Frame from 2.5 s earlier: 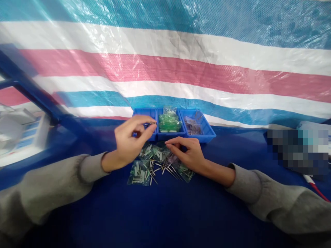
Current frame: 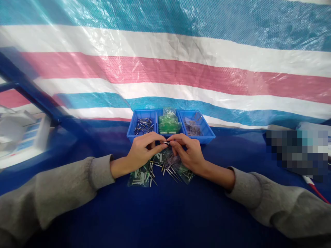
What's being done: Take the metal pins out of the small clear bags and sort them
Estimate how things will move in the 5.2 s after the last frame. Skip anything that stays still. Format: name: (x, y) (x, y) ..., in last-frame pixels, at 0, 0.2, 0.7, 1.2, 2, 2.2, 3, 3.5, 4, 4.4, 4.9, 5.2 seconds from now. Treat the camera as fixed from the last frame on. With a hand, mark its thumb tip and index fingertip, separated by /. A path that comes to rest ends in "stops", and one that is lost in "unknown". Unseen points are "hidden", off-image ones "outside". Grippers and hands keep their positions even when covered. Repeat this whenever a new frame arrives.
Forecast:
thin metal pin: (167, 143) (168, 143) (166, 141) (164, 142) (161, 138) (166, 139) (169, 139) (166, 141) (166, 142) (166, 140) (166, 144) (164, 140)
left hand: (168, 146)/(166, 143) (167, 145)/(165, 146) (165, 143)/(163, 144) (162, 143)/(166, 140) (162, 141)/(166, 134) (162, 140)/(168, 138) (166, 144)/(165, 140) (163, 141)/(163, 140) (158, 139)/(160, 137) (163, 143)/(165, 140) (166, 146)/(164, 145) (164, 144)/(163, 133)
right hand: (171, 142)/(167, 142) (170, 142)/(167, 141) (171, 141)/(171, 147) (169, 143)/(172, 154) (171, 142)/(174, 153) (172, 141)/(174, 152) (175, 141)/(173, 141) (169, 144)/(168, 146) (173, 142)/(171, 146) (173, 142)/(170, 142) (169, 146)/(167, 148) (171, 145)/(169, 147)

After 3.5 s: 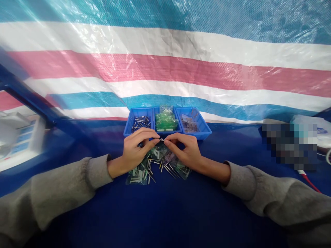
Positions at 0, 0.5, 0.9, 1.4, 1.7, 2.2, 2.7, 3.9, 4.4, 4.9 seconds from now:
left hand: (158, 140)/(159, 139) (153, 138)/(155, 135) (158, 142)/(161, 138) (162, 145)/(160, 144) (160, 143)/(158, 132) (159, 143)/(157, 146) (158, 141)/(160, 141) (155, 137)/(158, 137) stops
right hand: (165, 142)/(164, 144) (169, 140)/(167, 144) (169, 141)/(166, 141) (165, 144)/(163, 146) (166, 143)/(165, 146) (170, 141)/(169, 146) (166, 143)/(166, 149) (164, 145)/(170, 155) (153, 180)/(141, 178) (152, 174)/(151, 177)

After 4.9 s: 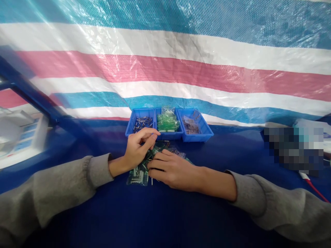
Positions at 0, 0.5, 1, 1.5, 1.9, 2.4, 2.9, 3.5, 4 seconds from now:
thin metal pin: hidden (168, 145) (167, 138) (167, 137) (167, 137) (166, 139) stops
left hand: (156, 136)/(160, 136) (156, 137)/(159, 136) (164, 142)/(163, 143) (160, 138)/(160, 138) (160, 139)/(159, 139) stops
right hand: (153, 174)/(152, 176) (168, 145)/(168, 145) (172, 139)/(170, 137) (173, 138)/(173, 143) (175, 137)/(174, 143) (173, 140)/(174, 147) (170, 145)/(172, 151) stops

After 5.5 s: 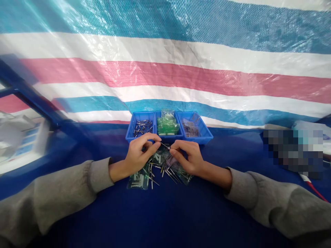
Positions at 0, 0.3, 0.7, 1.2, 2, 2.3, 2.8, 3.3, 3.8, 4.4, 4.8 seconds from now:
right hand: (171, 150)/(174, 158) (171, 146)/(173, 152) (170, 145)/(166, 145) (173, 143)/(168, 144) (170, 146)/(166, 147) (170, 146)/(165, 147) (171, 146)/(166, 147) (171, 147)/(166, 149) (170, 147)/(166, 150) (170, 143)/(166, 142) (172, 144)/(167, 144)

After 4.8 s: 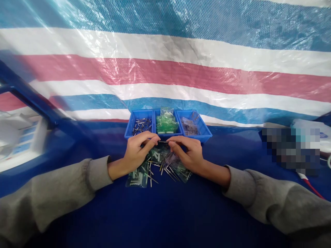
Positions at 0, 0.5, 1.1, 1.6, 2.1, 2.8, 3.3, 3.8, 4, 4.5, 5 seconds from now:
left hand: (157, 138)/(159, 143) (158, 140)/(161, 145) (160, 142)/(161, 148) stops

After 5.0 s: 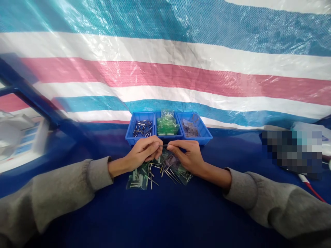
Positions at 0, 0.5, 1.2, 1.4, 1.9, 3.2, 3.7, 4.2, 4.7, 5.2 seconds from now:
thin metal pin: (165, 145) (165, 145) (165, 147) (164, 146) (164, 144) (164, 142) (165, 143) (145, 138) hidden hidden
left hand: (159, 144)/(161, 151) (159, 143)/(161, 150) (160, 143)/(162, 150) (160, 144)/(162, 151) (161, 145)/(161, 148) (159, 140)/(159, 149) (162, 146)/(164, 144) (148, 140)/(152, 139) (145, 116)/(149, 110) (156, 133)/(158, 135)

